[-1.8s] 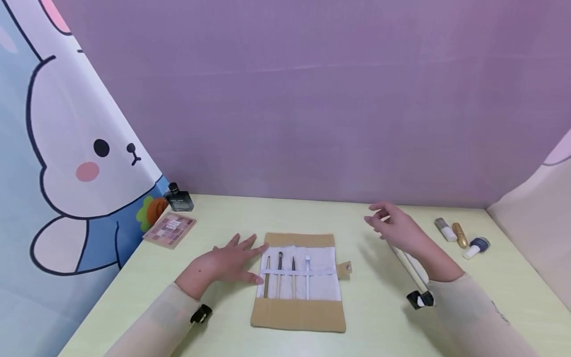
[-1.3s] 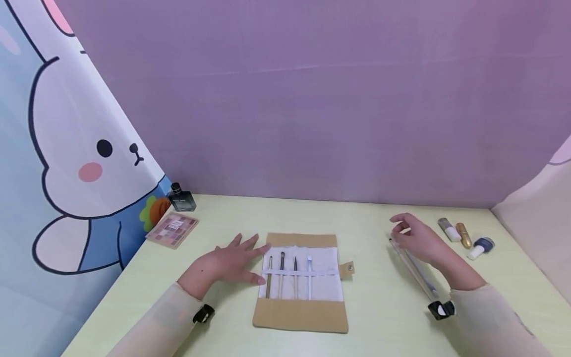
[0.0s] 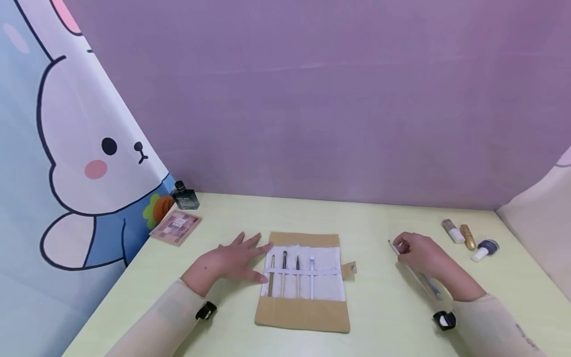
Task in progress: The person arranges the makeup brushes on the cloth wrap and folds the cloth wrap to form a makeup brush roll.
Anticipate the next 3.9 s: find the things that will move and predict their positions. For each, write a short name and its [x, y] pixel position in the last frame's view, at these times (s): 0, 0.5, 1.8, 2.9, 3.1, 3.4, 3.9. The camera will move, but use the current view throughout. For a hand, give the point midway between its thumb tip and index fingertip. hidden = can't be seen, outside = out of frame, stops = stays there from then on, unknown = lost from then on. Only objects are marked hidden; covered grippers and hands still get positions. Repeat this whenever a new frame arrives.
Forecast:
thin white makeup brush with dark tip: [410, 268] [408, 269] [371, 250] [330, 235] [326, 241] [325, 250] [323, 262]
right hand: [397, 252] [393, 254] [368, 229] [331, 223] [326, 225] [323, 227] [321, 241]

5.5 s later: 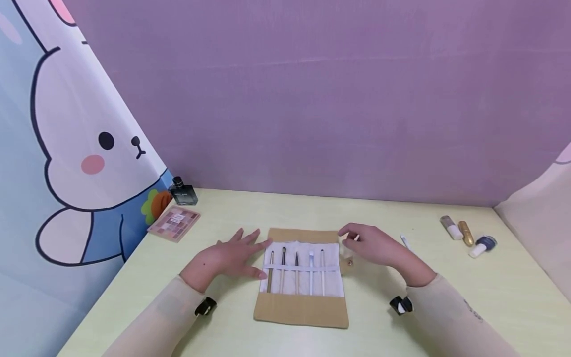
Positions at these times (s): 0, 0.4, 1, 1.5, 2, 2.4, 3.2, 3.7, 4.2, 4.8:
long pale blue makeup brush: [406, 244] [406, 244] [406, 244] [423, 267] [423, 267] [423, 268] [399, 253] [365, 235] [340, 230] [335, 238]
right hand: [339, 240] [368, 225] [407, 234] [409, 245] [408, 247] [407, 247] [384, 230] [362, 215] [343, 211] [337, 221]

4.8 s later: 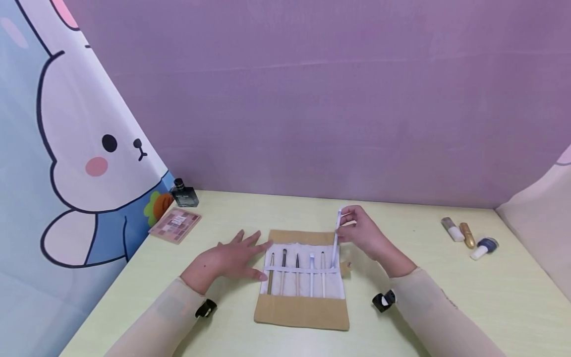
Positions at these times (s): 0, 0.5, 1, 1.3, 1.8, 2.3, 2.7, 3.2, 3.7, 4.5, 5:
tan cloth brush wrap with white lining: [302, 279] [302, 279] [302, 279] [302, 279] [302, 279] [302, 279] [302, 279] [302, 279] [302, 279] [305, 272] [303, 265]
long pale blue makeup brush: [335, 239] [333, 249] [331, 261] [330, 268] [331, 276] [320, 246] stops
right hand: [337, 222] [331, 230] [327, 242] [326, 247] [327, 254] [327, 248] [328, 246] [332, 247] [332, 248] [315, 259] [296, 296]

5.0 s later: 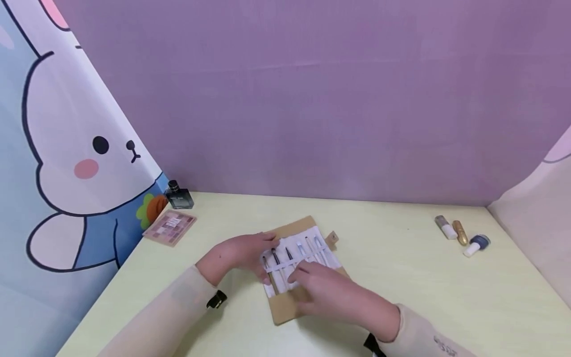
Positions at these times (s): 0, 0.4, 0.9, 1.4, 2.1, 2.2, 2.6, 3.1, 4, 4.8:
left hand: [274, 262] [272, 265] [271, 266] [272, 268] [262, 277] [261, 276] [256, 279] [257, 281] [269, 272] [272, 262]
right hand: [293, 296] [290, 310] [290, 315] [293, 312] [305, 306] [310, 304] [320, 291] [330, 283] [343, 266] [344, 264]

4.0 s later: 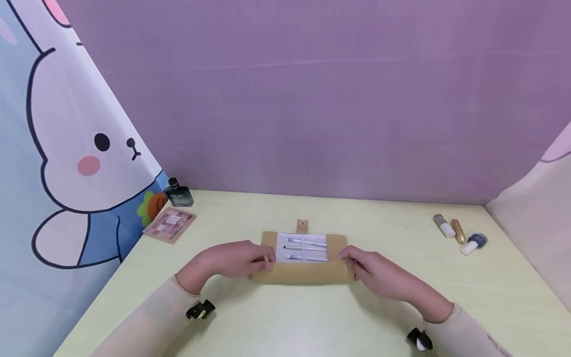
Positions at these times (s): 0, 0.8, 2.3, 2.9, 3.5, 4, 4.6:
left hand: [268, 269] [271, 259] [270, 256] [276, 261] [272, 269] [270, 266] [274, 256]
right hand: [341, 264] [342, 261] [337, 260] [331, 260] [330, 276] [331, 272] [332, 262]

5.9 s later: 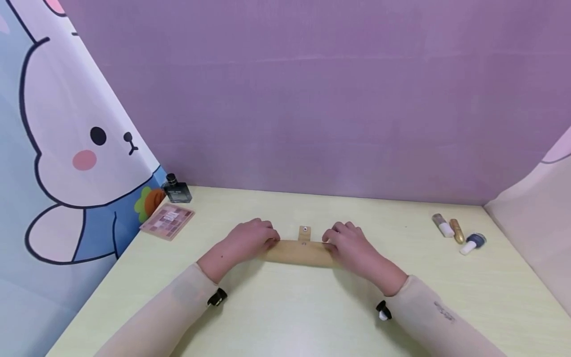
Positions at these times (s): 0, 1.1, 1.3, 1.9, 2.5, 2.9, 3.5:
left hand: [273, 244] [289, 250] [291, 246] [297, 245] [295, 254] stops
right hand: [326, 247] [311, 237] [310, 239] [310, 243] [309, 248] [308, 250] [307, 253]

